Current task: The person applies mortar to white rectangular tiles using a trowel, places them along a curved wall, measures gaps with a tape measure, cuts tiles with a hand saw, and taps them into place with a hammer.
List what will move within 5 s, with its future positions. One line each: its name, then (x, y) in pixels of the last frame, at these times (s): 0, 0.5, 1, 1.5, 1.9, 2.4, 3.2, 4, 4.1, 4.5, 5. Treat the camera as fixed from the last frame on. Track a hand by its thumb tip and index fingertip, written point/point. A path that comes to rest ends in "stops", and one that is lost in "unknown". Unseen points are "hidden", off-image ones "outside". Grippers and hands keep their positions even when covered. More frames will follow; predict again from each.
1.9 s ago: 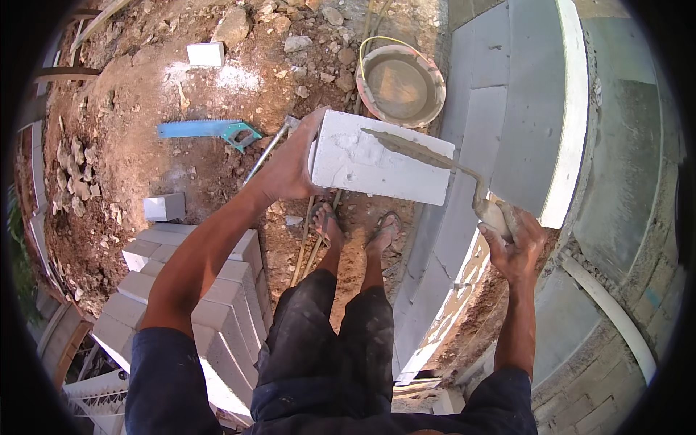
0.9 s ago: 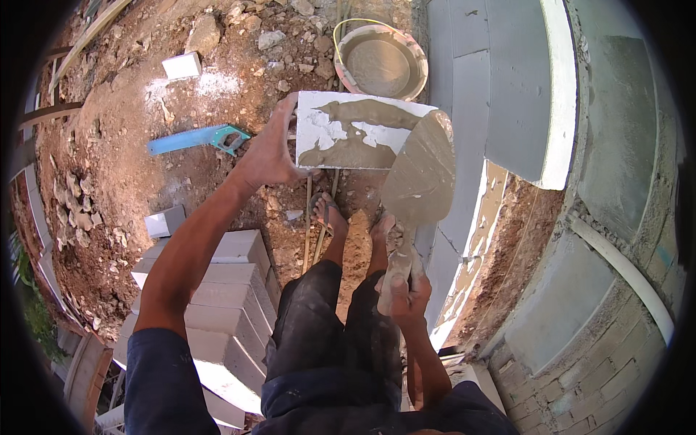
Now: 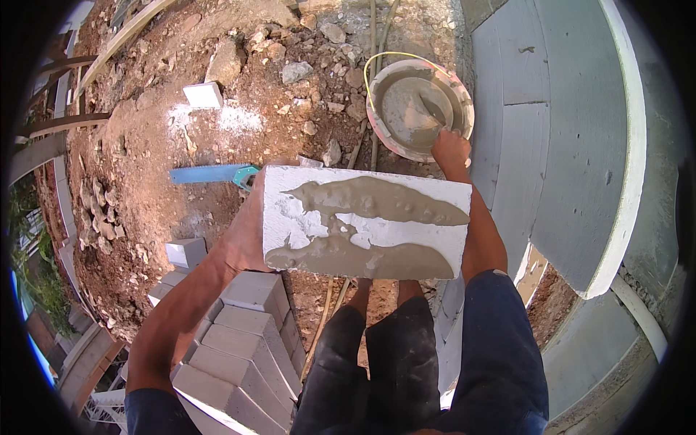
white block with mortared end: (365, 223) (377, 207) (387, 211) (318, 242) (294, 273) (293, 281) (268, 287) (487, 423) (544, 434) (547, 408) (521, 355)
mortar trowel: (435, 112) (519, 170) (452, 210) (461, 265) (445, 136) (441, 140) stops
left hand: (311, 251)/(297, 174) (320, 246)/(308, 156) (328, 247)/(304, 161) (267, 278)/(249, 202) (262, 304)/(230, 238) (222, 275)/(222, 253) (248, 284)/(256, 273) (421, 403)/(443, 387) (484, 407)/(494, 396) (249, 331)/(245, 323) (203, 403)/(195, 397)
right hand: (439, 143)/(446, 142) (530, 240)/(527, 231) (510, 319)/(530, 293) (480, 289)/(490, 275) (464, 201)/(470, 166) (354, 266)/(352, 223) (303, 328)/(298, 275) outside outside (521, 429)/(563, 410) (503, 369)/(534, 349)

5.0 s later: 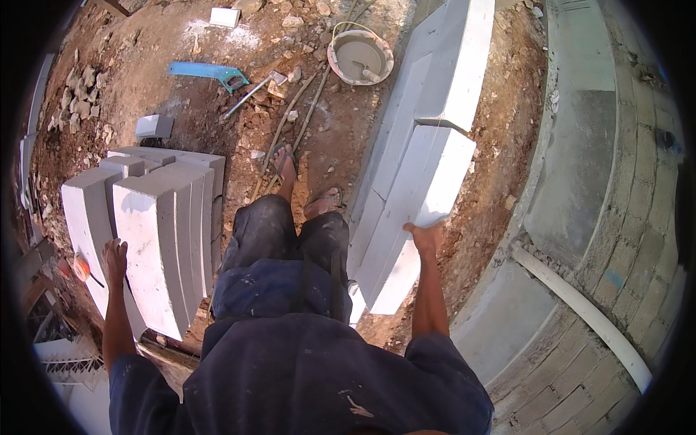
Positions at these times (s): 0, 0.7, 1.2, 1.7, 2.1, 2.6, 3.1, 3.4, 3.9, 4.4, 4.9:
metal-handled hatchet hammer: (251, 94) (251, 94) (251, 94) (251, 94) (251, 94) (260, 93) (257, 98) (340, 118) (438, 247) (406, 233) (422, 228)
left hand: (122, 244)/(116, 240) (149, 253)/(144, 248) (149, 246)/(145, 247) (156, 243)/(145, 237) (210, 191)/(207, 190) (234, 119)/(230, 112) (236, 127)/(228, 131) (291, 177)/(286, 174) (411, 141)/(425, 138) (424, 136)/(446, 143) (412, 159)/(441, 165)
right hand: (404, 227)/(432, 223) (405, 220)/(441, 215) (406, 222)/(444, 216) (410, 217)/(440, 215) (394, 196)/(406, 185) (299, 249)/(305, 249) (289, 234)/(295, 236) (310, 162)/(324, 156) (407, 262)/(399, 264) (381, 234)/(360, 231) (389, 233)/(375, 229)

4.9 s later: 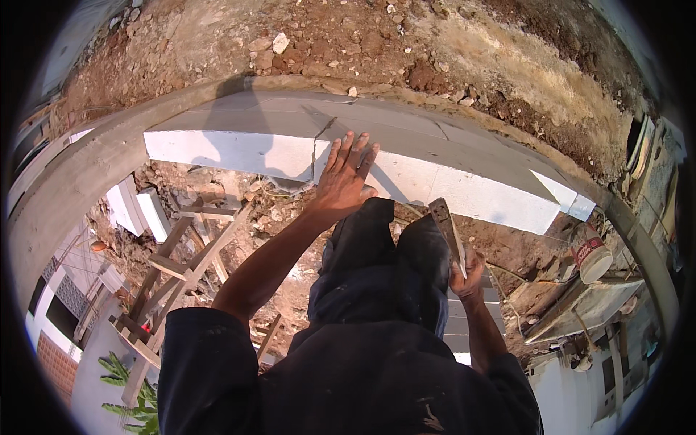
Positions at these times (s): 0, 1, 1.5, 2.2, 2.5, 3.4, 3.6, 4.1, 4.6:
metal-handled hatchet hammer: (449, 237) (473, 237) (493, 267) (485, 295) (496, 286) (530, 253) (528, 244) (536, 251) (500, 210)
left hand: (375, 191)/(376, 146) (416, 192)/(419, 149) (422, 184)/(420, 155) (417, 179)/(418, 148) (407, 165)/(410, 133) (462, 168)/(425, 132) (463, 169)/(440, 130) (444, 168)/(420, 131) (446, 164)/(421, 132)
right hand: (450, 259)/(450, 248) (469, 262)/(465, 264) (475, 267)/(461, 269) (480, 299)/(462, 305) (495, 280)/(482, 287) (528, 258)/(527, 259) (527, 252)/(525, 251) (528, 264)/(525, 259) (499, 236)/(496, 235)

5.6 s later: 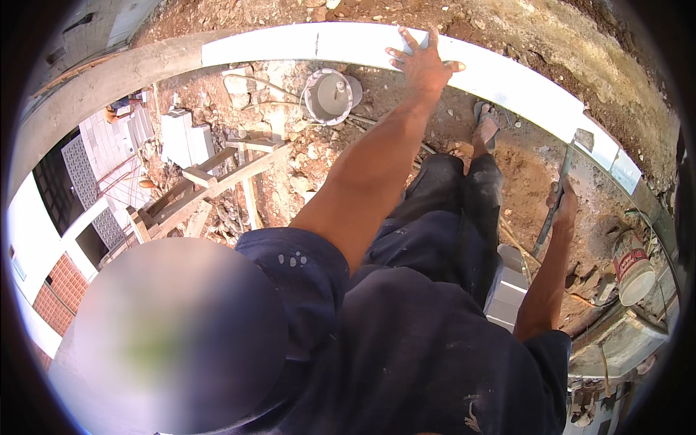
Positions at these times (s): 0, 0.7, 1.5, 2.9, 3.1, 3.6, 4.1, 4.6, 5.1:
metal-handled hatchet hammer: (564, 174) (552, 163) (524, 257) (554, 213) (557, 197) (564, 146) (436, 111) (416, 171) (416, 171)
orange tape measure: hidden hidden hidden hidden hidden (410, 381) (410, 381) (421, 365) (445, 350)
left hand: (463, 69)/(430, 30) (452, 66)/(419, 30) (449, 77)/(422, 39) (389, 149)/(382, 148) (416, 223)/(408, 219) (493, 283)/(494, 274) (433, 349)/(427, 355) (436, 352)/(413, 357) (462, 339)/(431, 324)
right hand: (563, 175)/(556, 168) (557, 170)/(552, 172) (528, 258)/(521, 263) (547, 253)/(549, 255) (569, 231)/(569, 235) (566, 179)/(568, 185) (431, 143)/(435, 146) (499, 194)/(501, 188) (469, 307)/(469, 285)

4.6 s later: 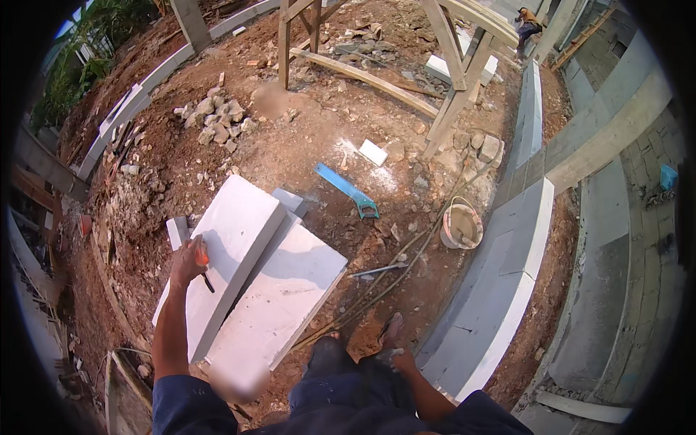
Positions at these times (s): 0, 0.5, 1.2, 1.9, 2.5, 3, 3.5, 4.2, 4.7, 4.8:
orange tape measure: (199, 257) (314, 340) outside outside outside outside outside outside stops
left hand: (206, 272)/(199, 236) (303, 348)/(313, 306) (363, 417)/(363, 410) (366, 413)/(370, 409) (419, 379)/(419, 376) (426, 363)/(426, 357) (433, 359)/(433, 354) (432, 353)/(432, 349) stops
right hand: (391, 356)/(391, 356) (351, 354)/(355, 346) (374, 434)/(357, 419) outside outside outside outside outside stops

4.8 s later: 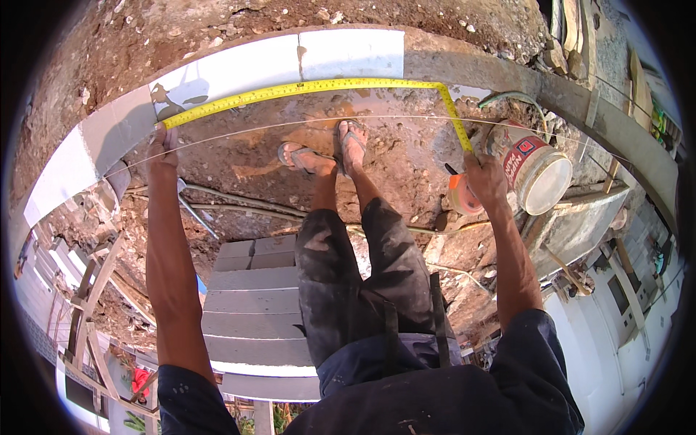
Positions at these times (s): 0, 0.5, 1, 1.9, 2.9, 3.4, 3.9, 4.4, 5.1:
orange tape measure: (464, 192) (459, 195) (402, 199) (489, 278) (205, 395) (298, 373) (382, 374) (377, 356) (379, 352)
left hand: (158, 124)/(161, 123) (157, 123)/(159, 123) (141, 130)/(145, 129) (126, 294)/(123, 296) (194, 412)/(177, 386) (282, 391)/(288, 375) (367, 393)/(375, 385) (364, 375)/(368, 369) (367, 370)/(368, 366)
right hand: (468, 154)/(469, 164) (463, 157)/(465, 167) (437, 163)/(431, 170) (459, 249)/(476, 231) (181, 395)/(188, 380) (241, 381)/(244, 371) (258, 380)/(258, 375) (255, 370)/(253, 368) (244, 368)/(243, 365)

